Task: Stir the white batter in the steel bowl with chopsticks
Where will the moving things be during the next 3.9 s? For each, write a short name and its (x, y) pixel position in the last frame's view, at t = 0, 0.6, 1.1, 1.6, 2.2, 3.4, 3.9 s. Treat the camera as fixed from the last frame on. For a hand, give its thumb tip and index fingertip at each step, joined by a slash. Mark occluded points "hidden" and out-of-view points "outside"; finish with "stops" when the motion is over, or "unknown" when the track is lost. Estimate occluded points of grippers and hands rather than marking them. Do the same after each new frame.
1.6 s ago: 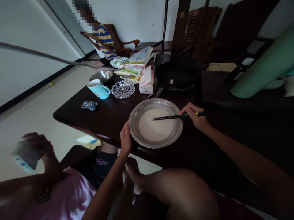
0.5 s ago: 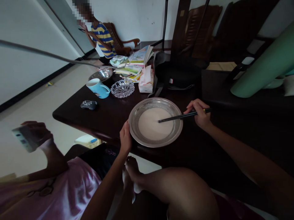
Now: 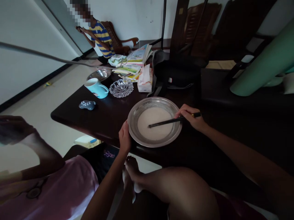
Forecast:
pair of black chopsticks: (175, 120) (182, 120) (181, 113) (179, 120) (185, 117) (178, 115) (186, 118)
right hand: (183, 109)/(178, 115) (189, 105)/(183, 111) (188, 105)/(182, 111) (186, 106)/(181, 113) (192, 102)/(186, 110) (185, 107)/(181, 112) (194, 102)/(187, 109)

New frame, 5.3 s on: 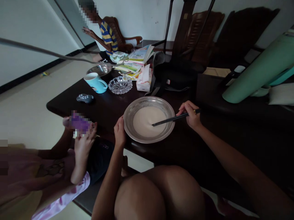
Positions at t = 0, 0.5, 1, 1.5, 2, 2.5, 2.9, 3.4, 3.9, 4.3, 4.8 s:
pair of black chopsticks: (176, 118) (168, 118) (176, 117) (169, 117) (174, 118) (168, 117) (175, 114) (170, 121) (174, 115) (174, 117) (168, 118)
right hand: (183, 104)/(178, 111) (175, 110)/(171, 115) (184, 104)/(178, 110) (176, 109)/(172, 114) (181, 106)/(176, 112) (175, 111)/(172, 116) (181, 108)/(176, 114) (179, 109)/(174, 116) (180, 107)/(176, 113) (182, 107)/(177, 112) (175, 111)/(171, 117)

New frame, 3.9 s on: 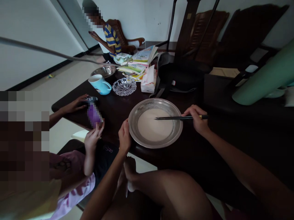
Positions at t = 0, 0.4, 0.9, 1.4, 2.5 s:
pair of black chopsticks: (181, 118) (182, 120) (176, 121) (181, 122) (177, 118)
right hand: (189, 110)/(184, 116) (191, 109)/(185, 115) (183, 114)/(178, 120) (189, 110)/(183, 117) (185, 112)/(180, 117)

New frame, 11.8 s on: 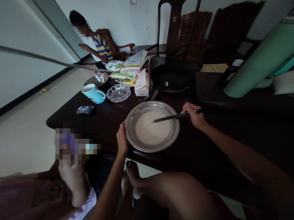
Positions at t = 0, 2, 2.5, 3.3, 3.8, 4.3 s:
pair of black chopsticks: (178, 116) (173, 121) (181, 121) (172, 124) (178, 121) (173, 118)
right hand: (185, 107)/(181, 117) (179, 112)/(176, 119) (186, 106)/(180, 116) (179, 113)/(176, 120) (183, 107)/(178, 116) (179, 111)/(176, 118)

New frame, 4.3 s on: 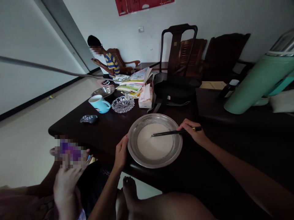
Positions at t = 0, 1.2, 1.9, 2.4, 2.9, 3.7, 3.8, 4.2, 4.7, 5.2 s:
pair of black chopsticks: (177, 131) (186, 136) (184, 133) (185, 139) (176, 138) (185, 134) (185, 138) (181, 141) (179, 136) (186, 139)
right hand: (182, 125)/(179, 132) (199, 125)/(196, 134) (192, 127)/(189, 136) (195, 126)/(189, 137) (185, 132)/(181, 139) (193, 127)/(187, 137) (193, 127)/(188, 138) (189, 131)/(184, 140) (187, 132)/(182, 139) (193, 127)/(187, 138)

